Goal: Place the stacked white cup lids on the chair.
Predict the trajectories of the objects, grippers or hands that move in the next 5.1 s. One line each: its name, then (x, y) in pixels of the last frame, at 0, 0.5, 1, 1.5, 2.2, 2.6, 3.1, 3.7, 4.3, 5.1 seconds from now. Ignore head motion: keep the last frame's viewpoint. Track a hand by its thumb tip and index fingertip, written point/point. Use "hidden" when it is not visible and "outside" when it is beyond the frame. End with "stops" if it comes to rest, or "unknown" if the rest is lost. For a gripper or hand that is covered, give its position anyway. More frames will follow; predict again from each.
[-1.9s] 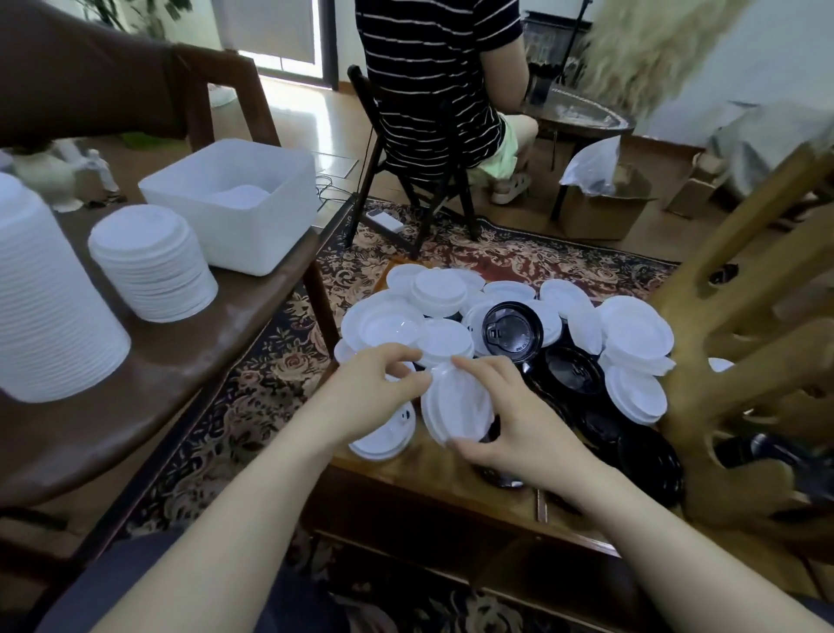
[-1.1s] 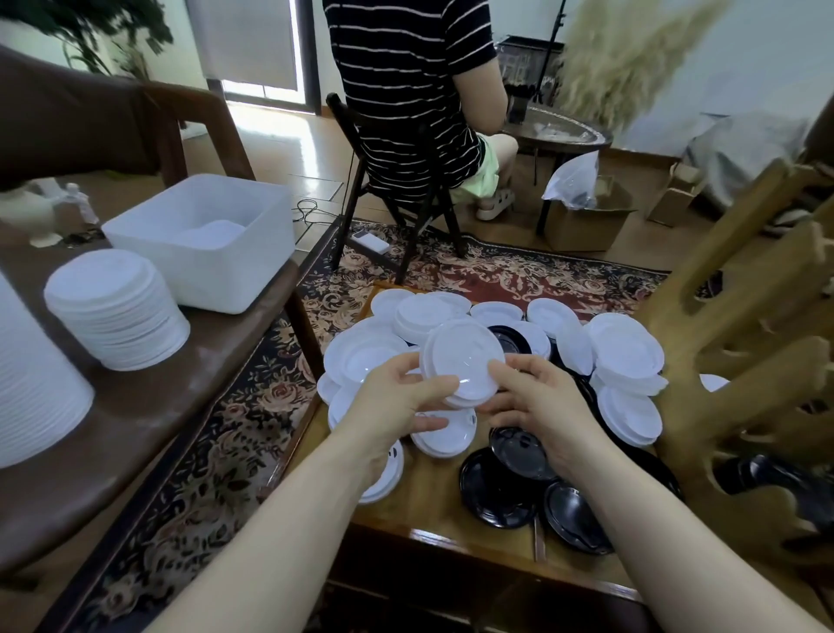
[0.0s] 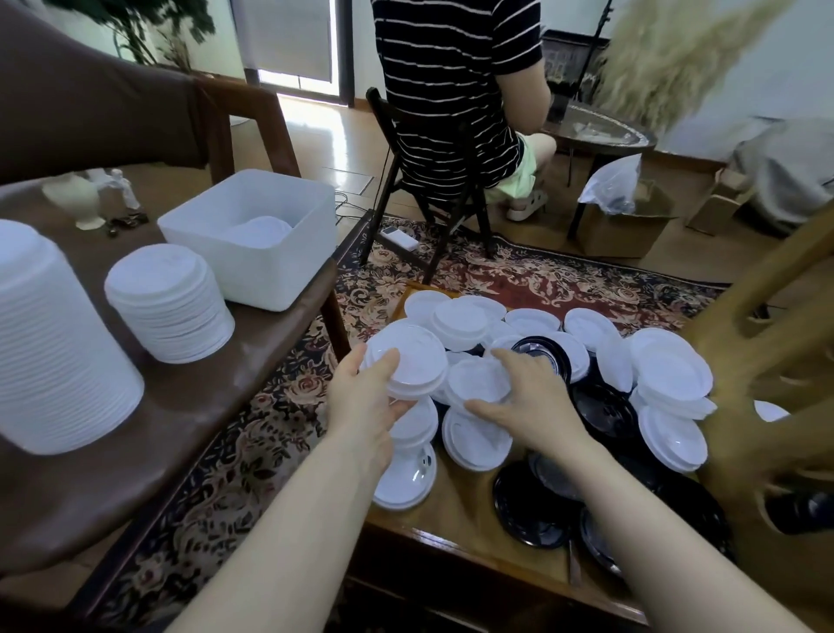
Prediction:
stack of white cup lids: (405, 359) (472, 408) (507, 452) (522, 439) (523, 430) (506, 412) (367, 366) (386, 370) (474, 392) (486, 399)
white cup lid: (478, 380) (583, 399) (551, 436) (535, 436) (531, 427) (513, 409) hidden hidden hidden hidden
white cup lid: (416, 366) (416, 366) (416, 366) (416, 366) (416, 366) (416, 366) (416, 366) (466, 337) (506, 364) (502, 395)
left hand: (393, 349)/(376, 337) (462, 378)/(451, 371) (507, 399)/(520, 402) (516, 395)/(522, 387) (502, 409)/(516, 379) (495, 388)/(492, 357) (357, 361)/(344, 339) (373, 362)/(354, 341) (459, 351)/(453, 337) (470, 349)/(491, 353)
right hand: (464, 396)/(491, 344) (593, 436)/(598, 362) (540, 476)/(525, 392) (523, 486)/(507, 386) (522, 486)/(508, 381) (521, 464)/(510, 375) (448, 399)/(440, 360) (482, 358)/(482, 361) (529, 379)/(516, 360) (481, 430)/(496, 347)

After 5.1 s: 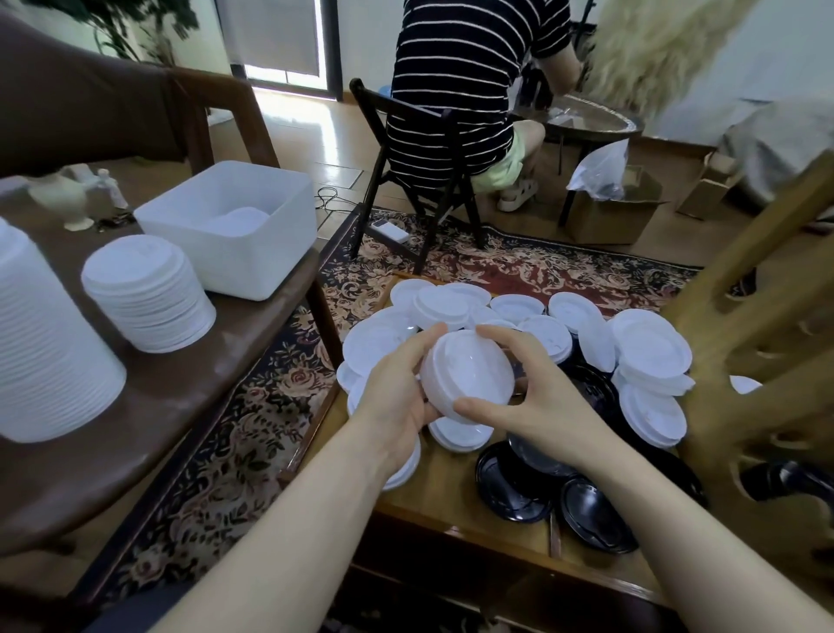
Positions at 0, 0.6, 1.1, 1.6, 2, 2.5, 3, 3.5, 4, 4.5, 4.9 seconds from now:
stack of white cup lids: (461, 377) (467, 371) (339, 333) (346, 325) (383, 346) (445, 382) (446, 375) (456, 382) (467, 376) (451, 365) (356, 343)
white cup lid: (375, 399) (375, 399) (375, 399) (370, 396) (448, 335) (472, 358) (483, 365) (476, 375) (477, 372) (459, 361) hidden
left hand: (444, 330)/(466, 334) (455, 346)/(452, 319) (328, 318)/(299, 301) (331, 316)/(307, 297) (369, 329)/(353, 306) (448, 347)/(445, 327) (439, 337)/(434, 320) (442, 338)/(447, 330) (454, 344)/(451, 318) (447, 347)/(451, 313) (346, 330)/(337, 299)
right hand: (455, 406)/(471, 327) (451, 406)/(477, 324) (401, 431)/(403, 367) (372, 414)/(396, 349) (448, 368)/(477, 300) (471, 405)/(469, 326) (480, 411)/(480, 348) (466, 402)/(467, 364) (461, 409)/(466, 339) (448, 401)/(463, 318) (393, 455)/(382, 377)

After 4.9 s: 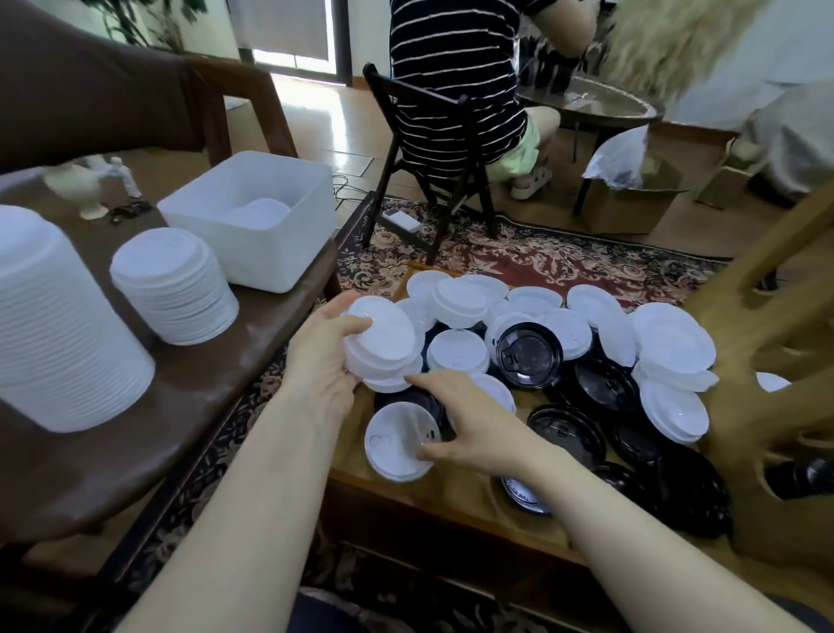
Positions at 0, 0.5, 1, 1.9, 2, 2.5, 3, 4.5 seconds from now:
stack of white cup lids: (379, 337) (386, 338) (442, 353) (470, 387) (474, 379) (493, 366) (491, 362) (454, 356)
white cup lid: (401, 441) (419, 430) (503, 353) (501, 373) (504, 367) (499, 360) (493, 356) hidden
white cup lid: (490, 395) (490, 395) (490, 395) (490, 395) (490, 395) (490, 395) (490, 395) (536, 349)
left hand: (369, 324)/(360, 293) (377, 323)/(368, 292) (438, 333)/(434, 301) (477, 338)/(488, 323) (472, 329)/(486, 319) (472, 321)/(488, 306) (482, 336)/(483, 305) (448, 332)/(438, 303)
right hand: (416, 448)/(404, 371) (426, 458)/(403, 385) (488, 376)/(517, 312) (510, 428)/(497, 325) (503, 411)/(506, 320) (481, 396)/(502, 313) (476, 405)/(498, 310) (504, 364)/(529, 300)

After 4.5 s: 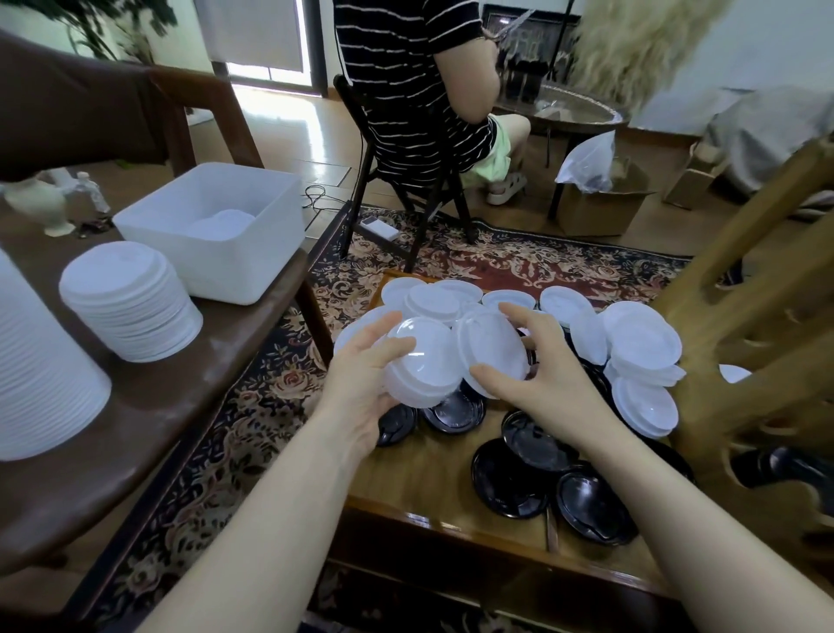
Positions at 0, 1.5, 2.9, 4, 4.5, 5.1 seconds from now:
stack of white cup lids: (422, 362) (464, 373) (471, 379) (480, 391) (484, 399) (487, 405)
white cup lid: (493, 351) (492, 358) (489, 371) hidden hidden hidden
white cup lid: (649, 375) (649, 375) (649, 375) (638, 375) (567, 364) (521, 378)
left hand: (414, 338)/(405, 309) (441, 324)/(454, 318) (461, 344)/(464, 319) (476, 371)/(473, 336) (482, 375)/(475, 342) (486, 375)/(481, 346)
right hand: (472, 368)/(495, 303) (452, 376)/(494, 320) (445, 418)/(471, 333) (639, 358)/(638, 362) (600, 344)/(577, 345) (491, 385)/(503, 347)

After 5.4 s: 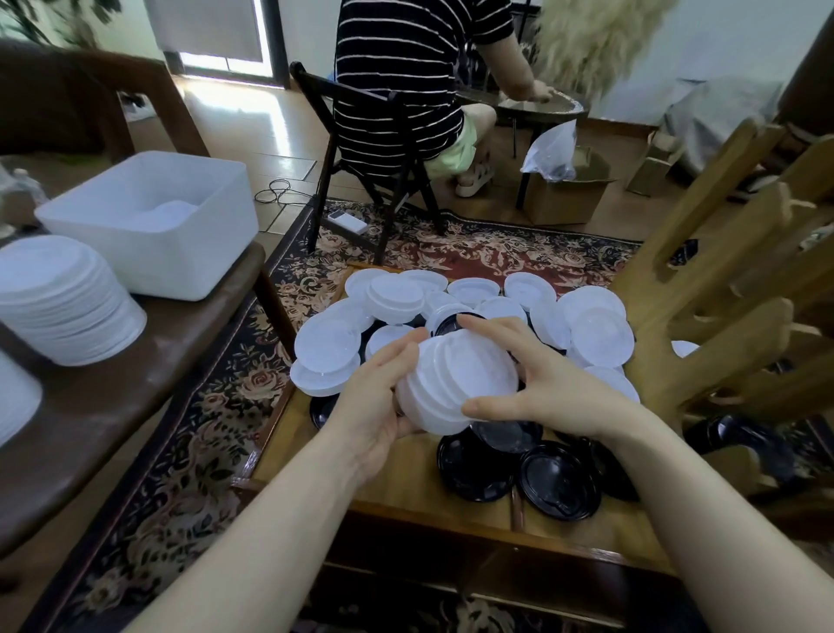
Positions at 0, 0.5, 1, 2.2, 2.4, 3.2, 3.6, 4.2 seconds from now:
stack of white cup lids: (438, 392) (451, 389) (461, 391) (450, 389) (451, 391) (447, 379) stops
white cup lid: (474, 371) (460, 382) (467, 387) hidden hidden hidden hidden hidden
white cup lid: (614, 388) (614, 388) (614, 388) (551, 352) (501, 350) (464, 365) (462, 370) (455, 378)
left hand: (416, 339)/(430, 329) (447, 349)/(448, 329) (454, 380)/(458, 334) (443, 376)/(441, 335) (450, 372)/(441, 337) (427, 345)/(432, 328) (422, 347)/(431, 329) (453, 364)/(439, 324)
right hand: (461, 405)/(455, 316) (464, 422)/(439, 330) (464, 434)/(454, 331) (544, 380)/(544, 311) (494, 378)/(493, 311) (448, 394)/(451, 316) (443, 401)/(446, 320) (439, 417)/(434, 325)

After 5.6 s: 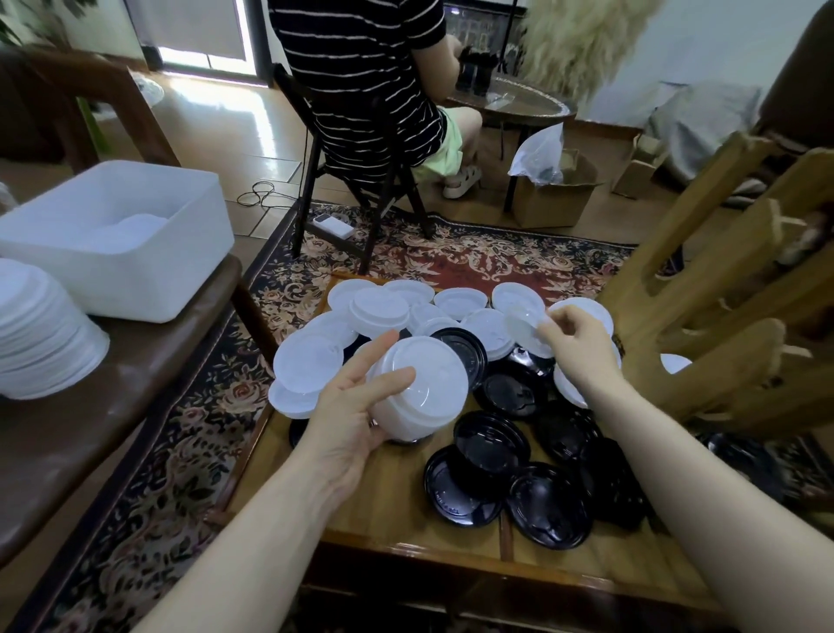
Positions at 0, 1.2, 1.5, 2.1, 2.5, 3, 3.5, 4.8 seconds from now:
stack of white cup lids: (418, 388) (436, 414) (432, 407) (444, 408) (448, 407) (430, 396) (425, 396) (421, 403)
white cup lid: (532, 332) (471, 373) (460, 392) (452, 404) (455, 401) hidden hidden hidden
white cup lid: (592, 374) (592, 374) (592, 374) (592, 374) (592, 374) (584, 366) (585, 363) (482, 379)
left hand: (418, 378)/(406, 331) (456, 387)/(436, 346) (410, 357)/(421, 343) (450, 386)/(437, 346) (449, 396)/(443, 341) (440, 391)/(421, 332) (435, 395)/(414, 336) (431, 384)/(416, 333)
right hand: (543, 319)/(540, 327) (443, 406)/(471, 341) (447, 438)/(459, 332) (443, 449)/(449, 342) (441, 450)/(461, 342) (556, 364)/(569, 355) (570, 373)/(570, 378) (514, 373)/(485, 359)

